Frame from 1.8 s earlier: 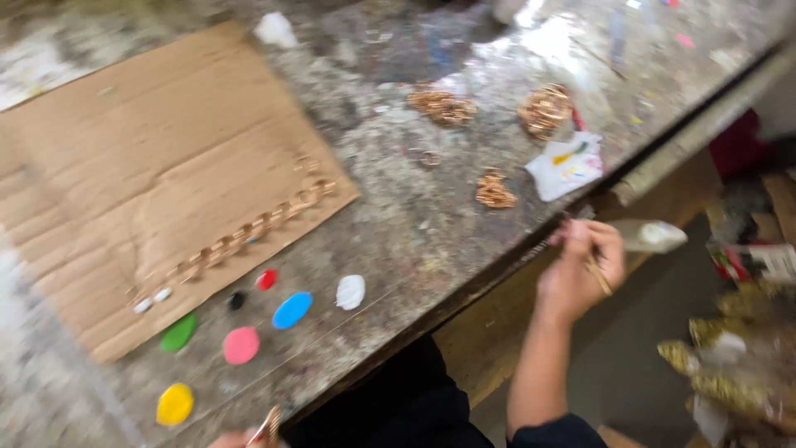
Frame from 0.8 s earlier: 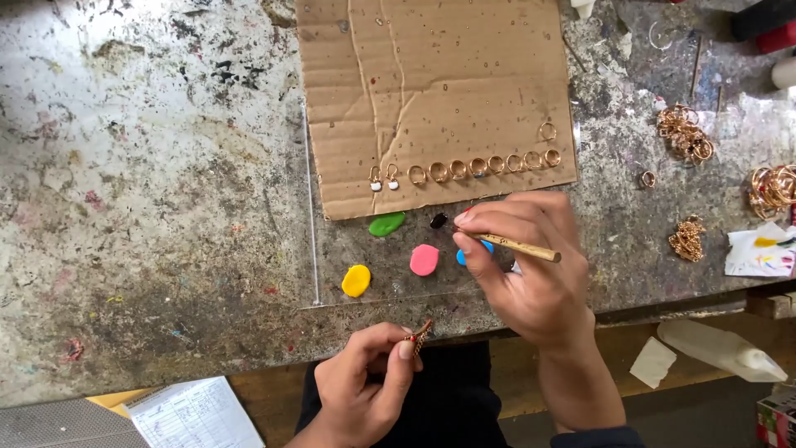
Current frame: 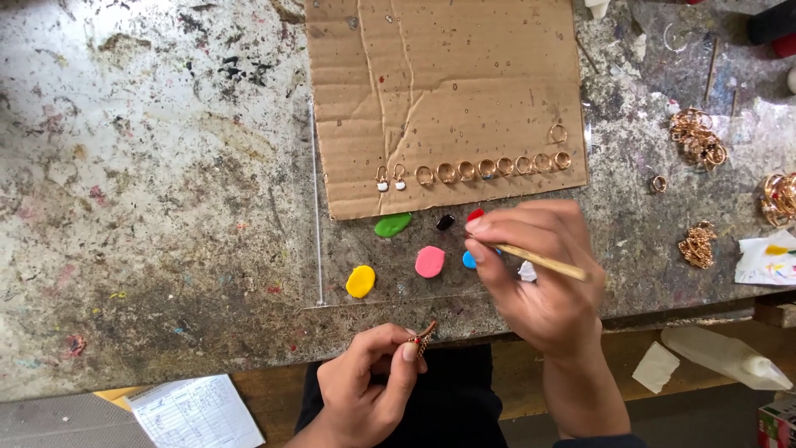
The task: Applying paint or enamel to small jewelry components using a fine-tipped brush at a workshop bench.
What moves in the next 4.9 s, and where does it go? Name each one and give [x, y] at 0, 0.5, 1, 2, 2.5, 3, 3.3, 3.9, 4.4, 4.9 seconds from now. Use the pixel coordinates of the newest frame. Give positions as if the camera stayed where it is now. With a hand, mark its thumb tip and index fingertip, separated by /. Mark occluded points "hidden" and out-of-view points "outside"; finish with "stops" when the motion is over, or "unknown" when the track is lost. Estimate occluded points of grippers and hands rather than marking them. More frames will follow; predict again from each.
fine-tipped wooden brush: [526, 255] [514, 369] [504, 360] [495, 359] [494, 359] [489, 362] [487, 362] [487, 362] [487, 362] [522, 362]
right hand: [471, 244]/[482, 236] [459, 349]/[470, 348] [451, 342]/[460, 344] [446, 345]/[455, 341] [444, 343]/[456, 341] [438, 346]/[454, 341] [438, 347]/[453, 341] [437, 347]/[453, 342] [438, 346]/[453, 342] [484, 336]/[495, 335]

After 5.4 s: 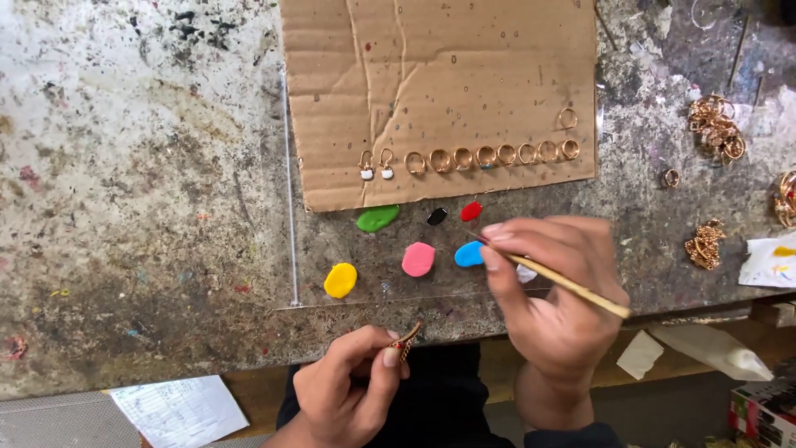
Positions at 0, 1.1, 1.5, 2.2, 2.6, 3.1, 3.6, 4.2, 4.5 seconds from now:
fine-tipped wooden brush: [550, 275] [487, 385] [481, 383] [471, 380] [470, 380] [466, 384] [460, 384] stops
right hand: [486, 246]/[499, 242] [431, 363]/[443, 360] [426, 360]/[439, 355] [421, 357]/[434, 354] [420, 357]/[435, 354] [420, 366]/[437, 361] stops

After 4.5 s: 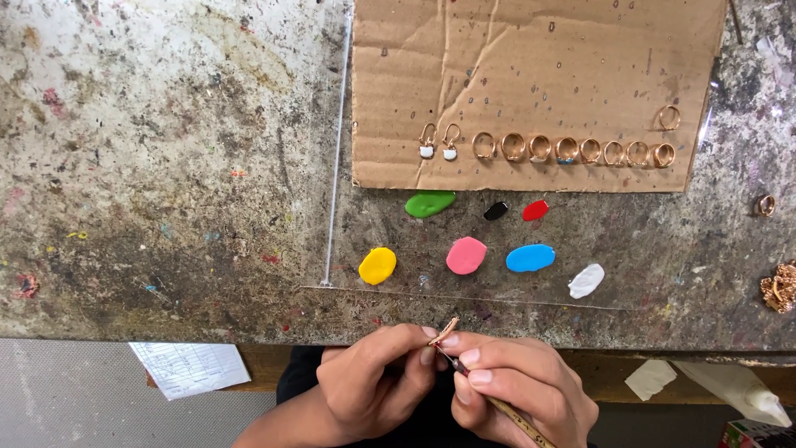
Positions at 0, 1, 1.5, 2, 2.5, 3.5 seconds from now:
fine-tipped wooden brush: [505, 408] [509, 417] [541, 422] outside outside [578, 147]
gold chain bracelet with red charm: [440, 335] [441, 341] [448, 363] [465, 442] outside [500, 97]
left hand: [430, 351]/[428, 335] [426, 354]/[428, 336] [427, 367]/[432, 351] [443, 430]/[452, 416] outside/[473, 434] [427, 115]/[454, 98]
right hand: [455, 378]/[477, 378] [460, 386]/[485, 386] [498, 379]/[512, 373] [480, 428]/[496, 425] [557, 426]/[567, 419] [557, 109]/[532, 97]

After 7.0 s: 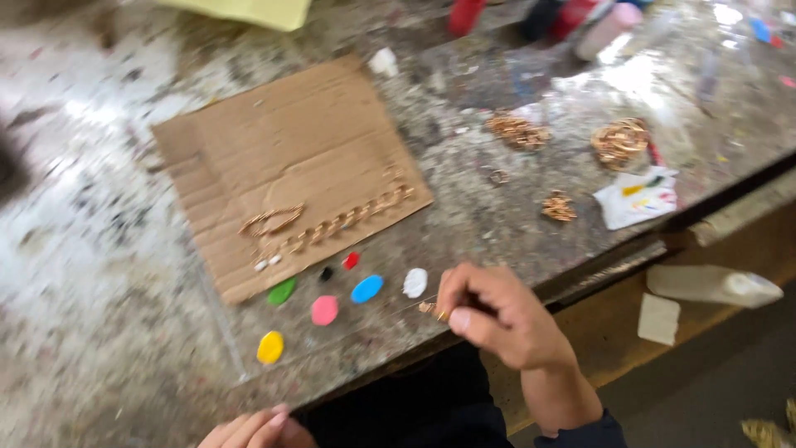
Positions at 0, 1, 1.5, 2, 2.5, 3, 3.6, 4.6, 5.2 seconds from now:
fine-tipped wooden brush: hidden hidden [318, 410] [306, 385] [299, 387] [295, 427] [297, 426] [290, 428] [289, 429]
gold chain bracelet with yellow charm: [434, 310] [301, 444] outside [275, 442] [269, 443] [271, 444] [270, 447] stops
left hand: [277, 418]/[279, 415] outside outside [261, 443]/[267, 441] [242, 442]/[259, 443] outside/[261, 443] outside/[261, 437] stops
right hand: [451, 314]/[451, 320] [352, 378]/[360, 363] [288, 398]/[278, 379] [280, 376]/[284, 375] [272, 379]/[279, 377] outside/[274, 442] [260, 441]/[273, 440] [254, 444]/[270, 442] [254, 446]/[270, 441]

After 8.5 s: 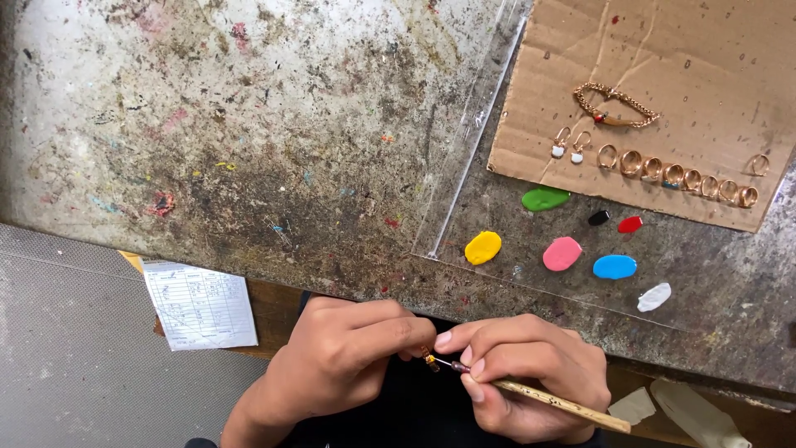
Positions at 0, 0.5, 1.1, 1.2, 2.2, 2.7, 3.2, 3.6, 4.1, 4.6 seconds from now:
fine-tipped wooden brush: [534, 393] [556, 394] [595, 339] [594, 339] [589, 406] [589, 399] [563, 391] stops
gold chain bracelet with yellow charm: [430, 360] [436, 358] [456, 343] [457, 345] [455, 342] [450, 344] [447, 339] stops
left hand: [390, 328]/[429, 344] [383, 329]/[428, 346] [429, 333]/[444, 334] [425, 332]/[447, 334] [434, 346]/[449, 331] [429, 342]/[445, 330] [424, 337]/[440, 329] [420, 336]/[439, 329] [418, 334]/[440, 329] [416, 332]/[439, 328]
right hand: [470, 373]/[476, 372] [495, 377]/[522, 371] [546, 293]/[560, 302] [544, 294]/[554, 302] [519, 376]/[529, 395] [514, 379]/[523, 382] [495, 366]/[502, 364] stops

